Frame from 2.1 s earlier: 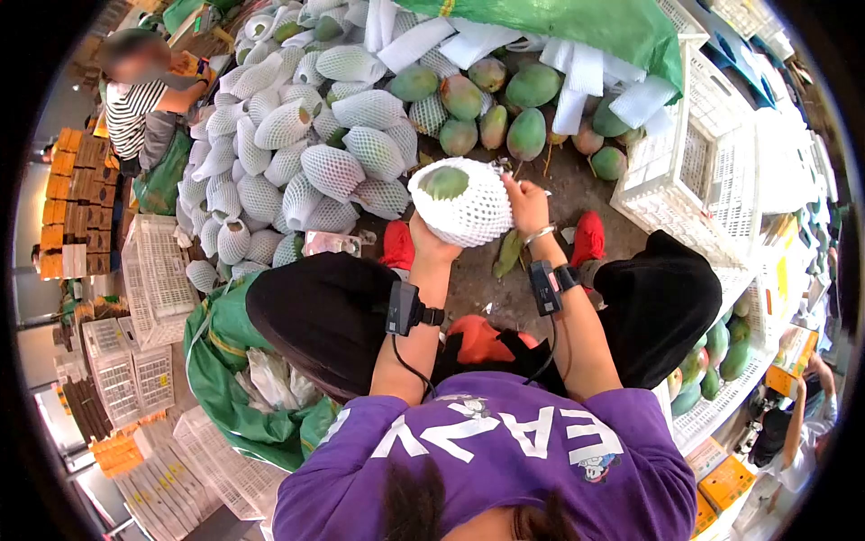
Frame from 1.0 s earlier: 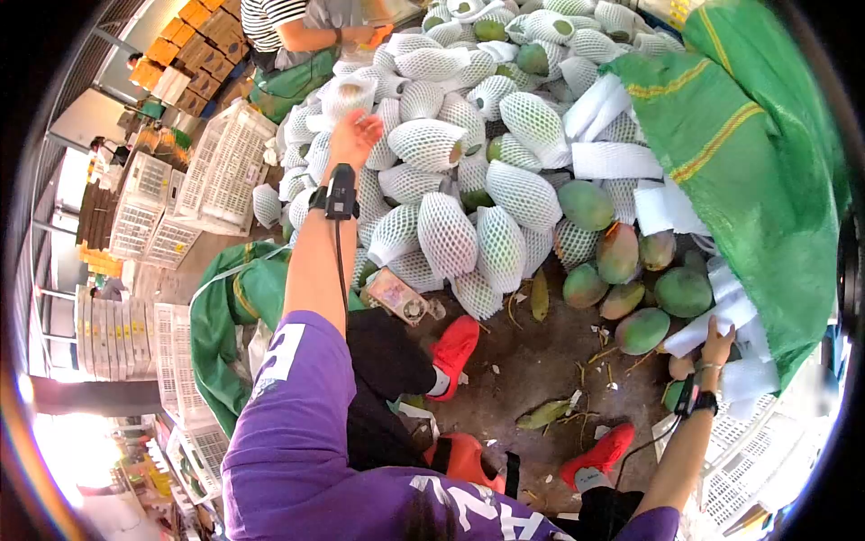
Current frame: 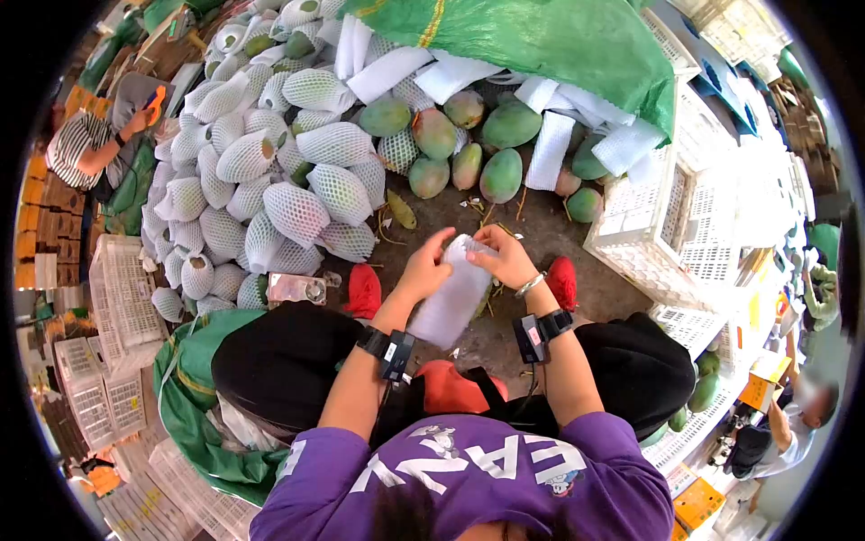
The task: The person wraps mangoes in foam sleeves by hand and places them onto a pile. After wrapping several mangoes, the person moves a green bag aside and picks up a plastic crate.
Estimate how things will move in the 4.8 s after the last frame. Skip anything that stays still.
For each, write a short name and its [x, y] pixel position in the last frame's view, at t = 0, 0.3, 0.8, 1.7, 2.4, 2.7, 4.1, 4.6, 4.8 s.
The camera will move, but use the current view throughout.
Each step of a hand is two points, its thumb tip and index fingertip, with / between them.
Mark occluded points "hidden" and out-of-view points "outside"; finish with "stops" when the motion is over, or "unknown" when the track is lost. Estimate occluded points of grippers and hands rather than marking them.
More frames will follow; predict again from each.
green mango: [385, 116] [385, 116] [385, 116] [381, 137] [385, 195] [386, 222] [132, 198] stops
white foam sleeve: [451, 291] [457, 297] [436, 188] [363, 174] [379, 210] [378, 234] [132, 198] stops
white foam sleeve: [549, 150] [549, 150] [549, 150] [549, 150] [549, 150] [549, 150] [549, 150] [531, 226] [519, 218]
left hand: [448, 263]/[450, 224] [447, 260]/[454, 233] [422, 223]/[424, 225] [394, 177]/[388, 163] [376, 219]/[383, 203] [369, 222]/[378, 203] [232, 157]/[238, 159] [471, 264]/[476, 267] [428, 249]/[430, 251]
right hand: [470, 257]/[478, 241] [461, 258]/[465, 241] [453, 170]/[447, 172] [397, 163]/[394, 150] [420, 177]/[408, 172] [414, 195]/[404, 194] [537, 111]/[560, 100] [525, 187]/[531, 171] [506, 238]/[516, 212]

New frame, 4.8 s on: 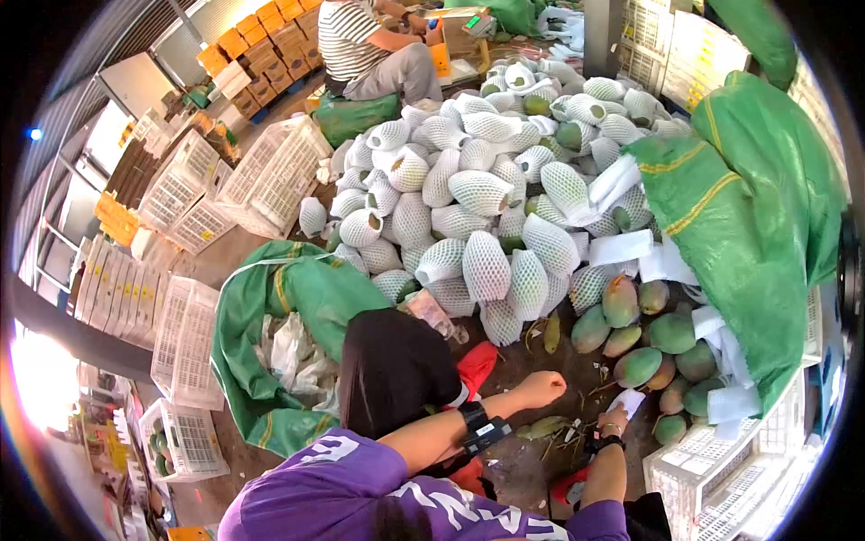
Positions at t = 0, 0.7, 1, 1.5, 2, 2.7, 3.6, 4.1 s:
red-green mango: [620, 302] [620, 302] [620, 302] [620, 302] [620, 308] [565, 360] hidden hidden
white foam sleeve: [623, 407] [576, 409] [536, 422] [581, 371] [644, 305] [576, 365] hidden hidden
white foam sleeve: hidden hidden [670, 267] [670, 267] [670, 267] [670, 267] [657, 261] [544, 392]
left hand: [564, 385]/[562, 386] [574, 394]/[578, 360] [555, 410]/[561, 395] [565, 349]/[568, 339] [627, 293]/[636, 279] [553, 345]/[574, 345] [503, 183]/[508, 189] [566, 377]/[592, 347]
right hand: [601, 413]/[623, 400] [598, 404]/[604, 388] [538, 430]/[539, 428] [587, 384]/[586, 381] [623, 325]/[623, 323] [592, 365]/[587, 371] [668, 275]/[673, 266] [578, 380]/[586, 357]

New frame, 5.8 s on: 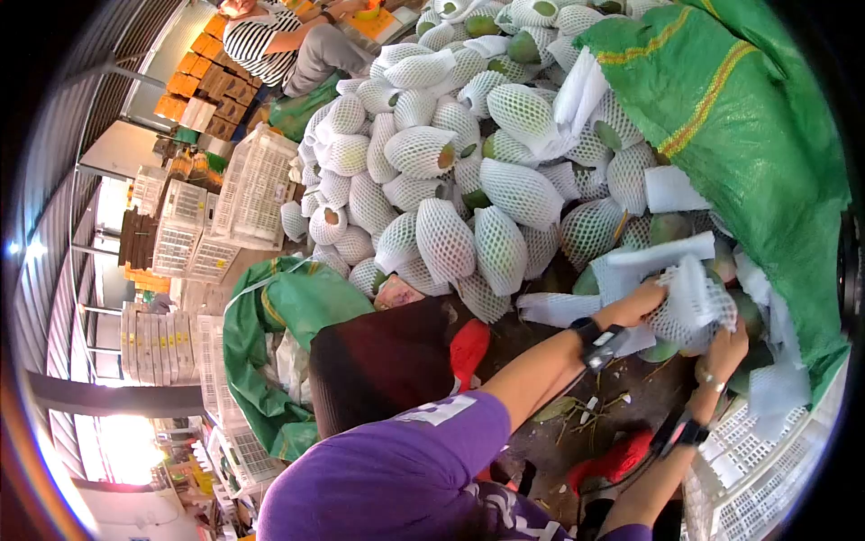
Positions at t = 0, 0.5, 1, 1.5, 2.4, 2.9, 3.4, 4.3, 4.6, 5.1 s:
large green mango: [689, 311] [540, 413] [445, 293] [335, 90] hidden hidden hidden hidden hidden hidden
oval green mango: [662, 332] [662, 332] [662, 332] [662, 332] [662, 332] [662, 332] [656, 337] [523, 432] [507, 389] hidden
white foam sleeve: [692, 300] [539, 417] [443, 294] [335, 90] hidden hidden hidden hidden hidden hidden
white foam sleeve: [662, 253] [662, 253] [662, 253] [662, 253] [529, 428] [622, 382] [646, 324] [514, 418] [511, 386] hidden
white foam sleeve: [619, 287] [619, 287] [619, 287] [619, 287] [619, 287] [619, 287] [619, 287] [619, 287] [619, 287] [616, 315]
left hand: [671, 293]/[672, 282] [535, 376]/[562, 373] [437, 277]/[455, 262] [395, 148]/[405, 144] [563, 413]/[582, 382] [610, 385]/[621, 370] [638, 329]/[645, 334] [502, 387]/[530, 386] [478, 373]/[505, 364] [380, 132]/[386, 130]
right hand: [723, 322]/[724, 317] [601, 387]/[598, 388] [544, 398]/[544, 397] [674, 264]/[672, 238] [566, 411]/[592, 393] [650, 390]/[647, 376] [684, 314]/[687, 311] [568, 426]/[563, 421] [555, 385]/[555, 396] [632, 317]/[665, 313]

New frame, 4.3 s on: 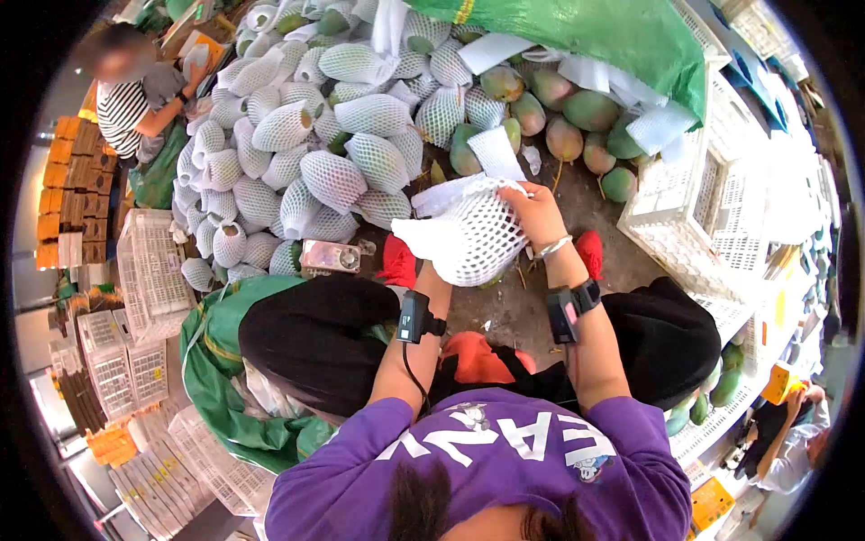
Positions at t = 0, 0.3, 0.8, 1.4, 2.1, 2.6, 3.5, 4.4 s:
oval green mango: [480, 235] [444, 226] hidden hidden hidden hidden hidden hidden
green mango with pink blush: [464, 149] [464, 149] [464, 149] [464, 149] [461, 159] [462, 195] [269, 109] hidden
white foam sleeve: [496, 156] [496, 156] [496, 158] [456, 262] [452, 162] [457, 201] [272, 111] hidden
white foam sleeve: [443, 195] [443, 195] [443, 195] [443, 195] hidden hidden [427, 243] [453, 274]
left hand: [439, 219]/[459, 208] [414, 219]/[429, 200] [251, 112]/[255, 110] [478, 214]/[477, 205] [450, 173]/[454, 177] [433, 187]/[451, 174] [262, 131]/[269, 118] [469, 251]/[474, 232]
right hand: [503, 188]/[498, 195] [478, 202]/[486, 217] [506, 145]/[529, 130] [479, 230]/[481, 232] [463, 119]/[468, 120] [485, 165]/[487, 161] [438, 246]/[439, 230] [481, 259]/[482, 259]

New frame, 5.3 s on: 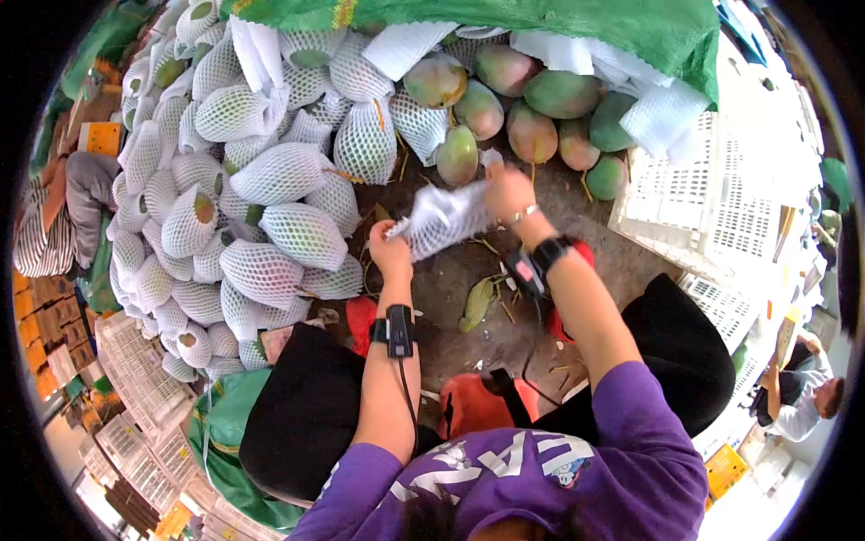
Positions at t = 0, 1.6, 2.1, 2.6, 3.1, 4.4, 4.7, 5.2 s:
small yellow-green mango: [457, 156] [306, 223] [170, 156] stops
white foam sleeve: [443, 219] [305, 211] [170, 156] stops
white foam sleeve: hidden hidden hidden hidden hidden [473, 366] [473, 343] [495, 209]
red plastic stool: [487, 404] [478, 403] [483, 379] [470, 397] [476, 347] stops
left hand: [405, 227]/[401, 215] [257, 321]/[261, 292] [271, 416]/[263, 376] [270, 282]/[268, 235] [379, 237]/[368, 203] [475, 338]/[462, 278] [490, 279]/[478, 253] [466, 221]/[472, 229]
right hand: [482, 195]/[483, 173] [470, 379]/[467, 368] [487, 379]/[487, 369] [476, 378]/[473, 369] [497, 291]/[495, 281] [506, 330]/[509, 259] [489, 326]/[488, 302] [517, 192]/[498, 187]

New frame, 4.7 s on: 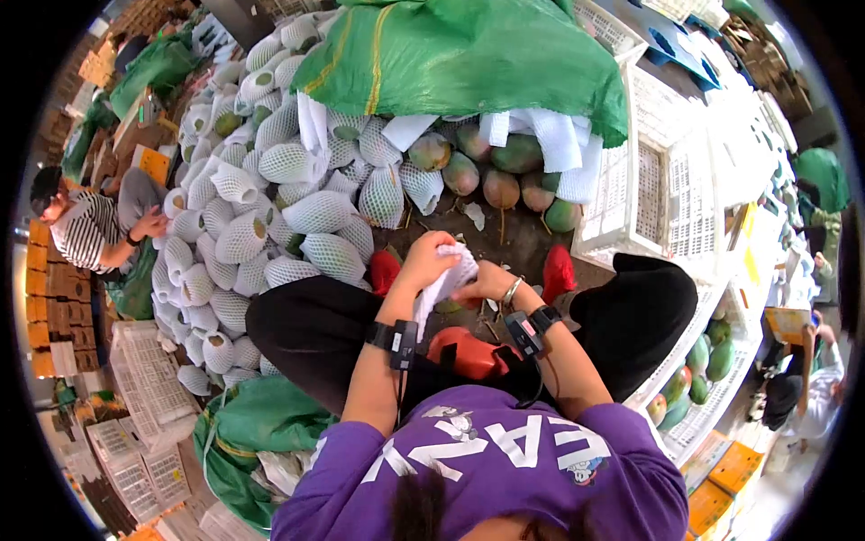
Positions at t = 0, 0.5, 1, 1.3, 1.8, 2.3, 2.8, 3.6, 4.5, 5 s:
orange-green mango: [430, 151] [430, 151] [430, 151] [426, 180] [418, 238] [399, 225] [388, 242] [229, 102] hidden hidden
white foam sleeve: [443, 281] [457, 214] [436, 162] [429, 153] [404, 224] [383, 231] [390, 249] [229, 102] hidden hidden
white foam sleeve: [407, 131] [407, 131] [407, 131] [407, 131] [407, 131] [407, 131] [407, 131] [400, 133] [451, 205] [422, 167]
left hand: [458, 258]/[450, 243] [446, 234]/[451, 242] [425, 181]/[417, 181] [413, 156]/[416, 167] [396, 235]/[408, 237] [379, 231]/[389, 217] [349, 244]/[359, 225] [345, 172]/[354, 176] [437, 237]/[441, 237] [454, 185]/[459, 180]
right hand: [460, 293]/[460, 280] [483, 220]/[471, 219] [455, 138]/[454, 128] [446, 131]/[444, 120] [427, 220]/[429, 211] [417, 189]/[410, 191] [424, 225]/[421, 229] [419, 134]/[423, 117] [467, 207]/[463, 205] [436, 150]/[438, 140]

